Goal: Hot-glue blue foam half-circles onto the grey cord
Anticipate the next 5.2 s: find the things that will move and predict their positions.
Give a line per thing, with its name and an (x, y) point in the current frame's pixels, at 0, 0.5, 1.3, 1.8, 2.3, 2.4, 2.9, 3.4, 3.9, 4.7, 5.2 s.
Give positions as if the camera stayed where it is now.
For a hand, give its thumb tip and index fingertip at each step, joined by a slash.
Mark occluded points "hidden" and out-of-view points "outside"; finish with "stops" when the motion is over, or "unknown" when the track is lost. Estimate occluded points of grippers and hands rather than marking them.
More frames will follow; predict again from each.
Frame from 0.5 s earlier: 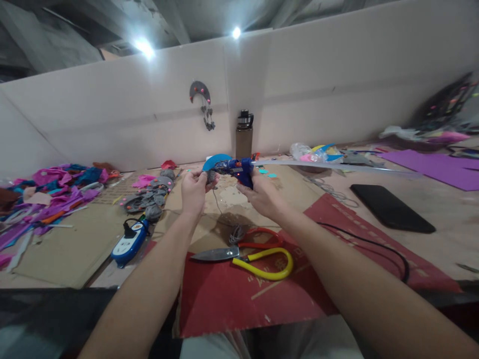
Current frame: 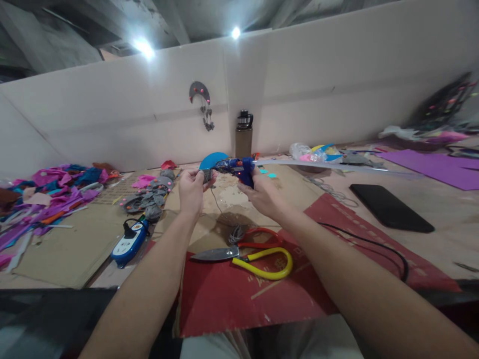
blue foam crescent partly wrapped in grey cord: (210, 162) (207, 161) (228, 165) (232, 165) (232, 167) (232, 166) (232, 165) (230, 170) (226, 169) stops
blue hot glue gun: (242, 169) (250, 165) (273, 185) stops
left hand: (204, 170)/(201, 171) (200, 169)/(197, 170) (218, 173)/(218, 173) (223, 173)/(219, 175) (221, 174)/(218, 175) (221, 174)/(218, 175) (220, 174)/(223, 174) (230, 178)/(230, 181) (239, 182)/(233, 179) (231, 180)/(228, 179) (230, 179)/(223, 179)
right hand: (239, 183)/(239, 175) (243, 181)/(245, 176) (220, 186)/(226, 179) (235, 174)/(236, 178) (238, 174)/(237, 178) (238, 173)/(237, 177) (235, 174)/(236, 177) (232, 176)/(234, 182) (231, 175)/(235, 181) (238, 176)/(240, 173) (238, 176)/(238, 178)

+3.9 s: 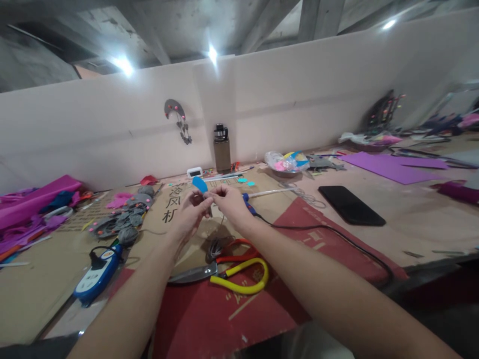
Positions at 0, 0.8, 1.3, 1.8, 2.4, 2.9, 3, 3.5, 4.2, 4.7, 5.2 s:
blue foam crescent partly wrapped in grey cord: (201, 185) (198, 185) (199, 185) (197, 185) (196, 185) (197, 185) (197, 185) (164, 179) (113, 179) (154, 175) (124, 171)
blue hot glue gun: (246, 200) (246, 200) (246, 200) (246, 200) (246, 200) (246, 200) (246, 200) (246, 200) (239, 201) (235, 202) hidden
bundle of grey cord: (215, 248) (215, 248) (215, 248) (215, 248) (215, 248) (215, 248) (215, 248) (220, 232) (225, 218) (226, 207) (174, 235)
left hand: (212, 198)/(208, 195) (207, 196)/(205, 195) (205, 196)/(199, 195) (202, 194)/(197, 194) (201, 193)/(197, 194) (199, 193)/(197, 195) (199, 193)/(197, 196) (171, 185)/(168, 188) (122, 186)/(121, 188) (160, 181)/(157, 184) (132, 177)/(135, 178)
right hand: (205, 192)/(211, 196) (213, 192)/(215, 188) (214, 192)/(214, 193) (216, 190)/(217, 193) (216, 188)/(218, 193) (217, 188)/(219, 192) (217, 188)/(219, 192) (211, 197)/(211, 202) (227, 213)/(221, 216) (237, 209)/(243, 209) (220, 201)/(219, 200)

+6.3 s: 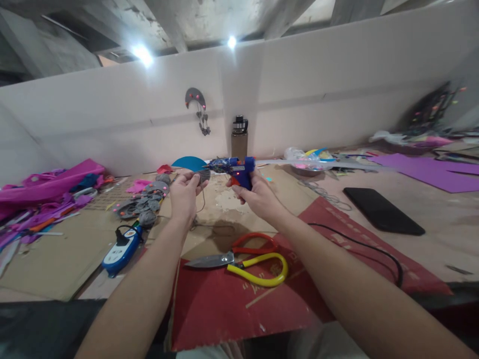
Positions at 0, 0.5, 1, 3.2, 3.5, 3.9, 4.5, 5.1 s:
blue foam crescent partly wrapped in grey cord: (192, 164) (197, 165) (197, 164) (206, 166) (214, 169) stops
blue hot glue gun: (241, 170) (237, 174) (237, 173) (249, 190) (269, 191) stops
left hand: (201, 173)/(196, 175) (205, 175)/(202, 178) (205, 175)/(201, 176) (208, 177)/(205, 178) (210, 181)/(212, 180) (214, 181)/(215, 182) (222, 180)/(216, 181) (222, 180)/(217, 182)
right hand: (234, 185)/(232, 175) (230, 188)/(230, 182) (231, 187)/(231, 183) (247, 185)/(252, 187) (218, 189)/(226, 180) (217, 189)/(224, 187) (236, 178)/(236, 180) (237, 177)/(238, 180)

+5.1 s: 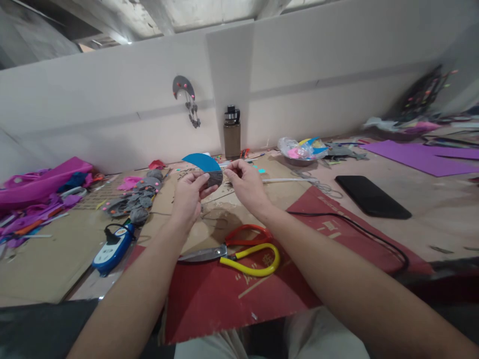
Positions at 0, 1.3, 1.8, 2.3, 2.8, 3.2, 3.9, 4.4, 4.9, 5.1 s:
blue foam crescent partly wrapped in grey cord: (206, 164) (208, 162) (211, 166) (223, 163) (222, 163) (219, 164) (126, 145) (108, 146) (111, 146) (194, 157)
bundle of grey cord: hidden hidden hidden hidden hidden hidden (222, 205) (222, 200) (211, 220) (207, 234)
left hand: (211, 174)/(206, 176) (208, 172)/(209, 169) (214, 174)/(214, 177) (219, 178)/(218, 175) (214, 176)/(211, 173) (209, 172)/(204, 173) (131, 163)/(129, 164) (115, 164)/(115, 162) (139, 148)/(145, 151) (185, 162)/(183, 162)
right hand: (227, 170)/(228, 173) (223, 173)/(225, 174) (217, 176)/(223, 180) (221, 174)/(224, 176) (219, 177)/(223, 177) (217, 180)/(222, 178) (219, 208)/(215, 204) (237, 212)/(236, 206) (235, 192)/(236, 199) (222, 196)/(228, 202)

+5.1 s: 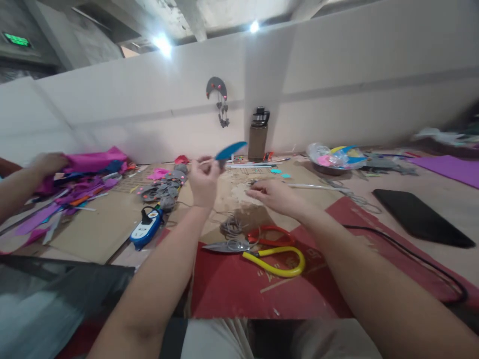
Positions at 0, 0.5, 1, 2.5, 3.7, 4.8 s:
blue foam crescent partly wrapped in grey cord: (228, 152) (265, 177) (268, 189) (222, 145) (230, 154) (229, 153)
blue hot glue gun: (258, 186) (258, 186) hidden (269, 184) (256, 164) (256, 162)
left hand: (220, 156)/(216, 156) (249, 178)/(258, 167) (254, 186)/(263, 171) (214, 158)/(209, 159) (222, 164)/(219, 166) (219, 163)/(217, 165)
right hand: (249, 192)/(253, 199) (267, 161)/(264, 158) (261, 168)/(260, 171) (269, 194)/(277, 191) (252, 179)/(249, 166) (254, 178)/(250, 164)

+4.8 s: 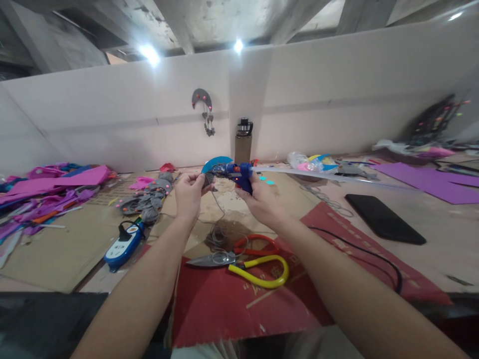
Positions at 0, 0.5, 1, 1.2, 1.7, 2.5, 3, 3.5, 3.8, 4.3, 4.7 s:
blue foam crescent partly wrapped in grey cord: (214, 164) (209, 163) (207, 160) (217, 164) (226, 170) (231, 171) (233, 169) (234, 170) (234, 170) (229, 178) (224, 175)
blue hot glue gun: (240, 174) (243, 173) (252, 169) (255, 181) (262, 195) hidden hidden hidden hidden hidden hidden
left hand: (205, 173)/(202, 175) (202, 172)/(200, 174) (199, 171)/(197, 174) (207, 173)/(205, 174) (217, 178)/(215, 177) (221, 178)/(216, 181) (221, 179)/(219, 179) (221, 179)/(222, 178) (220, 178)/(221, 179) (229, 185)/(231, 184) (232, 187)/(230, 187)
right hand: (239, 188)/(235, 174) (240, 187)/(238, 172) (245, 184)/(246, 178) (249, 192)/(254, 191) (222, 189)/(228, 185) (239, 178)/(238, 179) (238, 179)/(238, 181) (237, 182)/(241, 183) (235, 183)/(238, 184) (232, 184)/(233, 185) (232, 186)/(228, 186)

